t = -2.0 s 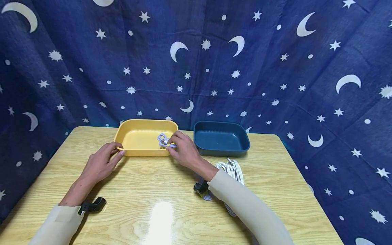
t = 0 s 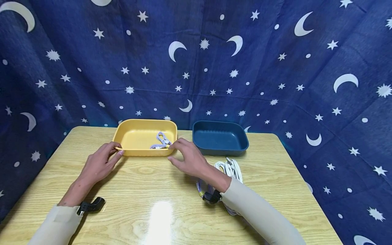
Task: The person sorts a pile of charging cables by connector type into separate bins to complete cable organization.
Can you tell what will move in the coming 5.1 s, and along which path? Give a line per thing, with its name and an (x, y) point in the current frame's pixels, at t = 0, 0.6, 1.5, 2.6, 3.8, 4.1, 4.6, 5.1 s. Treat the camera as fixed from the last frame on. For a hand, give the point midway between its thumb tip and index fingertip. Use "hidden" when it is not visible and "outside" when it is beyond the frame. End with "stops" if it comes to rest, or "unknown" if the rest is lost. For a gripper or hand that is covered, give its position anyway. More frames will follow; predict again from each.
right hand: (170, 155) (178, 162) (192, 172) (198, 183) (203, 198) (203, 199) (207, 199) (208, 197)

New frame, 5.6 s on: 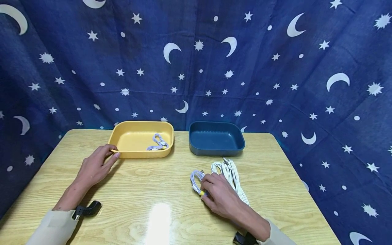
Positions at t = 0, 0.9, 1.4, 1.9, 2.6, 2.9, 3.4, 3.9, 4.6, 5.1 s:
coiled lavender cable with yellow plugs: (198, 182) (196, 174) (193, 169) (190, 166) (186, 157) (185, 154) (181, 151) (178, 146) (169, 142) (165, 140)
right hand: (204, 194) (200, 184) (198, 180) (196, 176) (192, 168) (190, 164) (187, 160) (183, 155) (173, 151) (168, 148)

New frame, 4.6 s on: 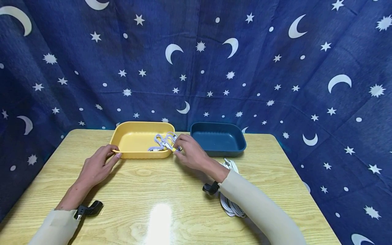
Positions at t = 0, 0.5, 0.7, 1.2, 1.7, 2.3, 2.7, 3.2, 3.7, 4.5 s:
coiled lavender cable with yellow plugs: (171, 143) (166, 140) (164, 139) (160, 137) stops
right hand: (175, 151) (169, 148) (167, 147) (163, 145) (161, 144) (161, 144) (162, 143) (164, 145) (167, 150) (176, 164)

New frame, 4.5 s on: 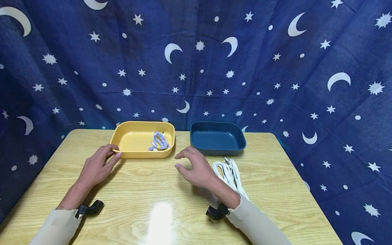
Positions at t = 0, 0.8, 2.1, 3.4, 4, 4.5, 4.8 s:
left hand: (119, 153) (120, 150) (142, 150) (185, 149) (191, 149) (198, 146) (200, 148)
right hand: (176, 163) (192, 167) (224, 172) (236, 174) (239, 176) stops

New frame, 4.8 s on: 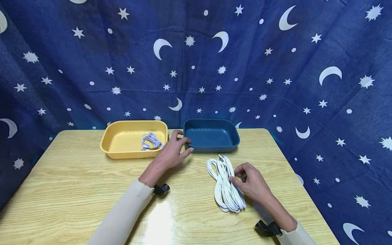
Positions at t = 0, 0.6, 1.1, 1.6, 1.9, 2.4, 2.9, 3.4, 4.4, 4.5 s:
long white cable bundle: (231, 182) (231, 181) (232, 180) (235, 177) (234, 174) (233, 163) (232, 154) (229, 144) (216, 134) (215, 134)
right hand: (234, 176) (234, 178) (236, 177) (238, 174) (237, 172) (235, 162) (234, 153) (231, 143) (217, 135) (216, 135)

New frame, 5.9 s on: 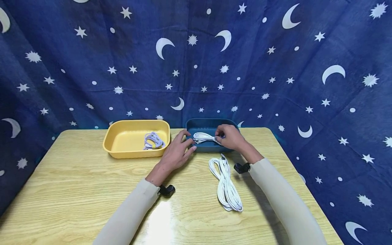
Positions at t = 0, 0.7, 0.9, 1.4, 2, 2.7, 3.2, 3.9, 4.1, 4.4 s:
right hand: (217, 137) (226, 145) (230, 146) (235, 155) (233, 166) (229, 178) stops

